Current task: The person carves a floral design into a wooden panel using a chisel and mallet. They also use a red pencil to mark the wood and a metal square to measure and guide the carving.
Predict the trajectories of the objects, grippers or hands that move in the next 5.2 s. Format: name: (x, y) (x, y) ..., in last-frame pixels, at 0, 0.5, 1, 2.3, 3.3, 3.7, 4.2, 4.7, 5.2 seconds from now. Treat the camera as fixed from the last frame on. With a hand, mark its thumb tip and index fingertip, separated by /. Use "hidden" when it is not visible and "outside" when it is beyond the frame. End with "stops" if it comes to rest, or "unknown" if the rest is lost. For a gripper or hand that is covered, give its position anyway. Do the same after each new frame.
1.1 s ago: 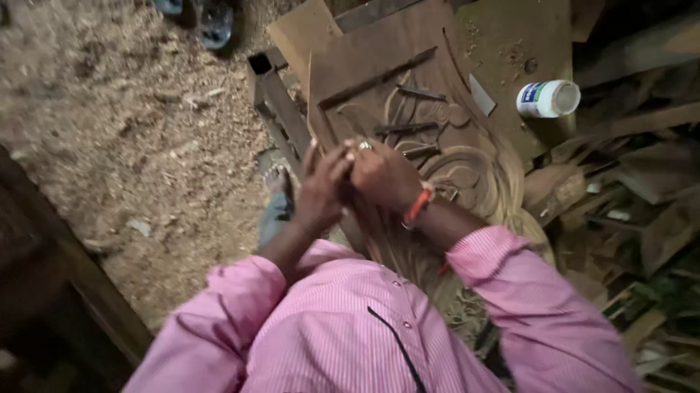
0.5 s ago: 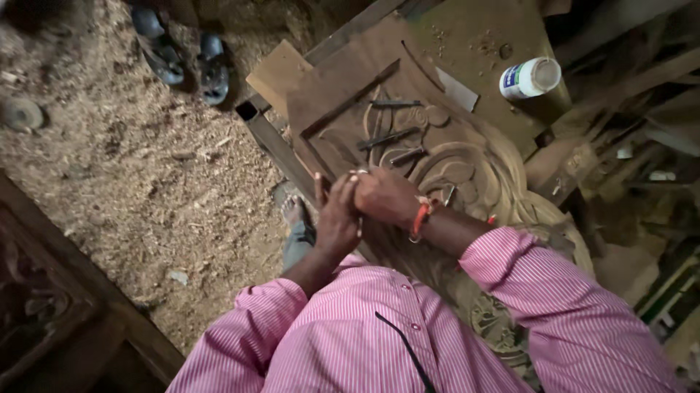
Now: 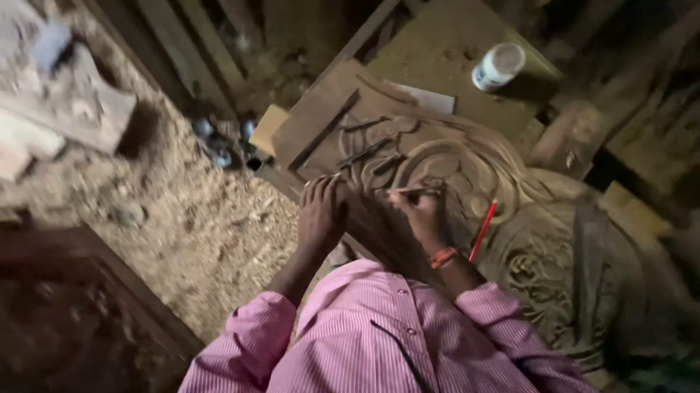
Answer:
thin steel chisel: (413, 192) (433, 210) (428, 184) stops
dark narrow chisel: (363, 124) (363, 124) (363, 124) (363, 124) (363, 124) (339, 90) (372, 117) (351, 77) (351, 93)
flat steel chisel: (364, 153) (366, 155) (314, 131) (318, 100) (351, 141) (373, 175) (386, 129) stops
left hand: (346, 205)/(335, 176) (357, 172)/(362, 167) (307, 141)/(321, 122) (301, 120)/(293, 99) (327, 142)/(350, 124) (315, 106)/(316, 95) (325, 132)/(318, 128) (281, 65)/(292, 52) (280, 125)/(283, 114)
right hand: (394, 193)/(392, 194) (414, 208)/(413, 207) (319, 153)/(321, 150) (306, 127)/(305, 115) (345, 137)/(348, 140) (402, 141)/(383, 157) (359, 113)/(358, 111) (333, 79)/(333, 73) (337, 94)/(336, 90)

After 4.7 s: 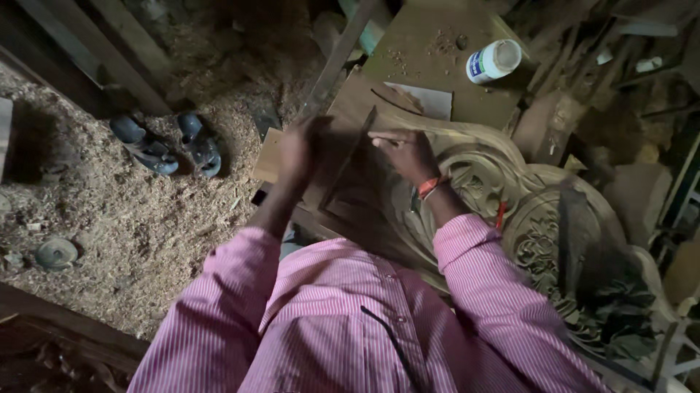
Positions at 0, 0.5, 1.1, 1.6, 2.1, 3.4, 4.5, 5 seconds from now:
dark narrow chisel: (390, 135) (388, 147) (378, 164) hidden hidden (532, 214) stops
flat steel chisel: (416, 171) (416, 171) (416, 171) (416, 171) (416, 171) (441, 185) (420, 137) (422, 144)
left hand: (320, 131)/(330, 115) (333, 200)/(336, 190) (348, 192)/(359, 168) (376, 208)/(387, 181) (398, 226)/(403, 200) (425, 232)/(427, 221) (375, 227)/(381, 207) (382, 218)/(389, 205)
right hand: (377, 144)/(375, 136) (380, 155)/(376, 150) (389, 182)/(372, 170) (397, 202)/(388, 188) (504, 238)/(505, 238) (437, 204)/(447, 202) (402, 139)/(408, 141) (405, 144)/(411, 148)

